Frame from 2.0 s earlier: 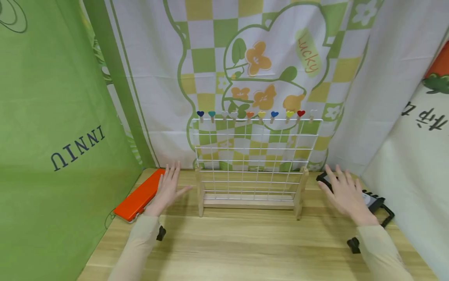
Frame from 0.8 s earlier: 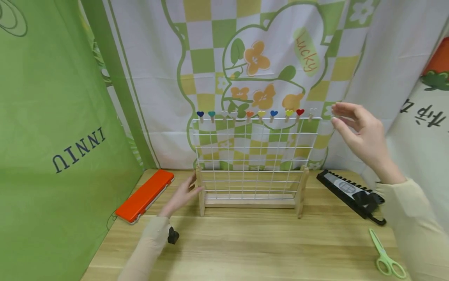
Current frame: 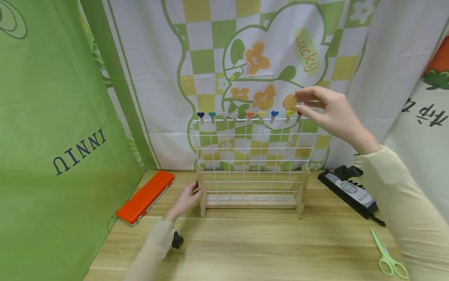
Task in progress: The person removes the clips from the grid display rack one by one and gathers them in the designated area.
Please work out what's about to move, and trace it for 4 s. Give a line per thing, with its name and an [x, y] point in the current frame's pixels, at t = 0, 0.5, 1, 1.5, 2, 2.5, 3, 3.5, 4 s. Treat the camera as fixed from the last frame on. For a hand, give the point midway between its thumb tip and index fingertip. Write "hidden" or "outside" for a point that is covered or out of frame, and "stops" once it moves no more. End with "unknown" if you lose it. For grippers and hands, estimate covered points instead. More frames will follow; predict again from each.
navy blue heart clip: [201, 116] [201, 116] [201, 116] [201, 116] [201, 116] [200, 117] [200, 116] [201, 112] [208, 106]
right hand: [297, 103] [274, 103] [253, 106] [227, 110] [207, 113] [203, 117] [203, 115] [204, 110] [212, 105]

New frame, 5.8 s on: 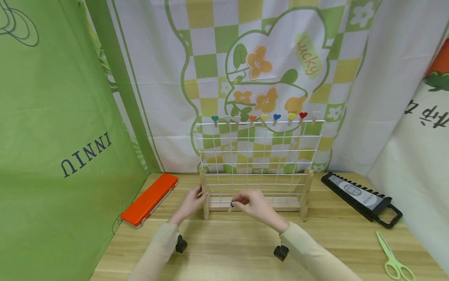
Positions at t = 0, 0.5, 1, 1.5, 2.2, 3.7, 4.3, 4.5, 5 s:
navy blue heart clip: [232, 205] [232, 223] [228, 229] stops
right hand: [236, 203] [235, 219] [232, 225] [230, 226] [232, 209] [222, 114] [217, 119] stops

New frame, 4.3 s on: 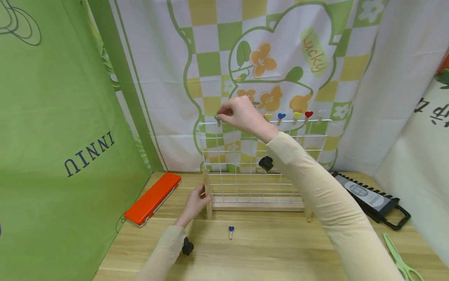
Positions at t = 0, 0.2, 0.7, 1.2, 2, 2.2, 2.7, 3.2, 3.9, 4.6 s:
teal heart clip: [218, 119] [218, 120] [219, 120] [220, 116] [232, 126] [234, 138] [242, 174] [243, 204] [240, 229] [238, 231]
right hand: [220, 118] [220, 117] [221, 116] [223, 113] [235, 126] [238, 136] [245, 172] [246, 202] [243, 224] [241, 226]

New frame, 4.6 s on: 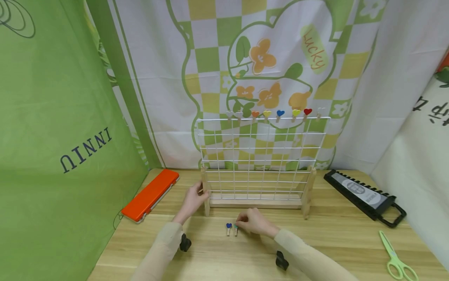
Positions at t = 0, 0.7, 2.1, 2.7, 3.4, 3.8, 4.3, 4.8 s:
white heart clip: [229, 116] [229, 116] [230, 115] [229, 115] [232, 119] [239, 152] [244, 202] [246, 223]
right hand: [239, 223] [242, 212] [232, 113] [231, 114] [235, 119] [242, 152] [246, 198] [248, 220]

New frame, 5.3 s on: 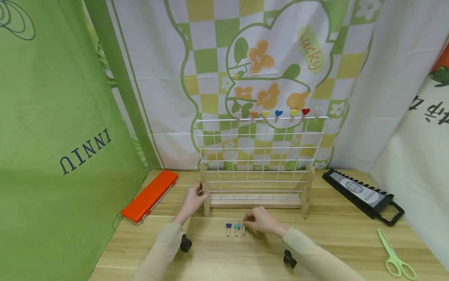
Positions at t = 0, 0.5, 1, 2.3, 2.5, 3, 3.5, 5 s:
white heart clip: [238, 116] [238, 116] [238, 116] [238, 117] [238, 117] [240, 117] [249, 149] [253, 229]
right hand: [246, 222] [245, 223] [247, 211] [240, 115] [240, 115] [243, 114] [251, 146] [254, 222]

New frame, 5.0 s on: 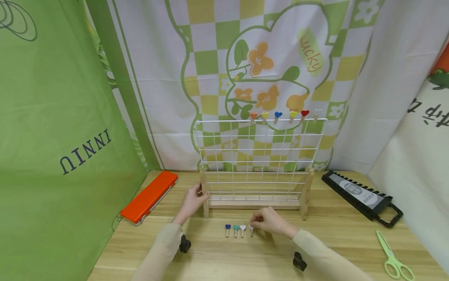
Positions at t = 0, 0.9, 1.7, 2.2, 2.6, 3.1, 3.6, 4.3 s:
orange heart clip: [254, 117] [254, 117] [254, 117] [254, 117] [253, 118] [255, 114] [259, 120] [260, 171]
right hand: [254, 223] [253, 216] [262, 126] [257, 114] [254, 116] [257, 112] [263, 119] [262, 169]

